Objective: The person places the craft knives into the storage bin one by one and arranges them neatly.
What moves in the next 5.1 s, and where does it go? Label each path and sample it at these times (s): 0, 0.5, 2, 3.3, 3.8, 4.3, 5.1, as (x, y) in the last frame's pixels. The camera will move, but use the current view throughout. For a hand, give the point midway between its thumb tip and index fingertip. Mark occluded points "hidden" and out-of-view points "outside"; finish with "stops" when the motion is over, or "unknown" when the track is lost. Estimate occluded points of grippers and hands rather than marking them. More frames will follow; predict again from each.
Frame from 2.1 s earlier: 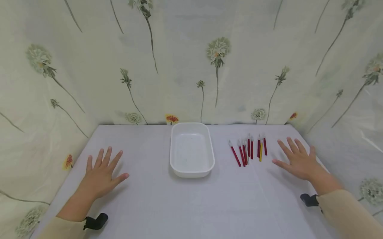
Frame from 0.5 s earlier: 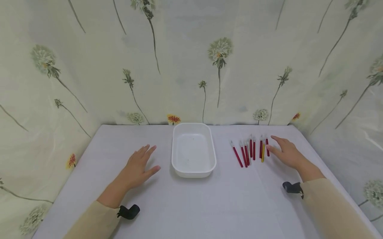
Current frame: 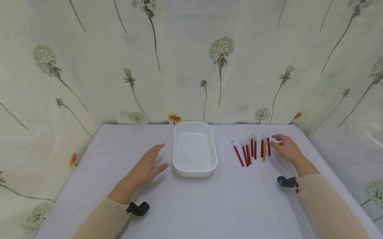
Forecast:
red craft knife: (269, 145) (269, 145) (269, 145) (272, 147) (271, 146) (268, 146) (257, 142)
left hand: (175, 153) (181, 151) (187, 155) stops
right hand: (274, 139) (273, 140) (271, 144) (273, 144) (273, 143) (270, 143) (259, 138)

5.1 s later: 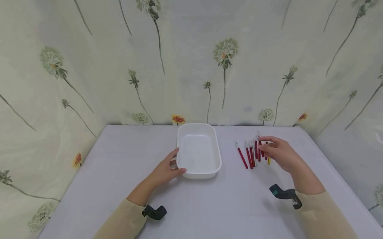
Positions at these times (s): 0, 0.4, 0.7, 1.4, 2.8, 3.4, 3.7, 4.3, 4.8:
red craft knife: (261, 145) (250, 145) (241, 143) (220, 143) (191, 150) (189, 152) (189, 153) (184, 155) (184, 155)
right hand: (263, 141) (253, 142) (244, 140) (224, 141) (197, 148) (194, 150) (194, 151) (196, 149) (197, 146)

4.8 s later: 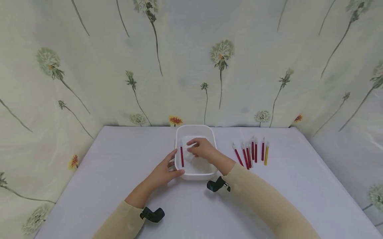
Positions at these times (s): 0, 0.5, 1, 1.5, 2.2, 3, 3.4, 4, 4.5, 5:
right hand: (195, 146) (200, 142) (209, 140) (223, 142) (243, 144) (261, 147) (267, 148) (270, 149) stops

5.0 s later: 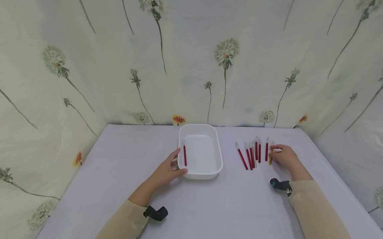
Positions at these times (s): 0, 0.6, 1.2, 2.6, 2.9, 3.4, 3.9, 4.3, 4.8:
yellow craft knife: (272, 154) (272, 154) (272, 153) (258, 144) (251, 141) (235, 139) (220, 140) (211, 142) (199, 143)
right hand: (275, 151) (276, 150) (276, 148) (262, 137) (254, 135) (240, 133) (225, 134) (215, 137) (205, 139)

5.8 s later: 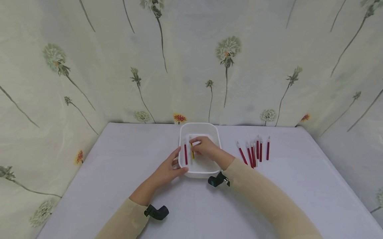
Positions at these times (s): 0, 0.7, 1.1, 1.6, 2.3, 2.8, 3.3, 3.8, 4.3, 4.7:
right hand: (198, 145) (196, 147) (196, 147) (197, 146) (199, 142) (207, 140) (216, 141) (231, 140) (246, 140) (258, 140)

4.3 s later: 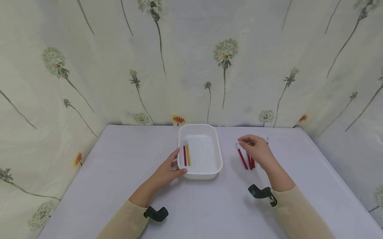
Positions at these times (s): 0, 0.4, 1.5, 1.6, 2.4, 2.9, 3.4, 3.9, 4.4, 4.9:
right hand: (245, 140) (256, 140) (270, 145) (270, 146) (270, 148) (270, 148) (271, 148) (271, 146) (269, 144) (264, 142)

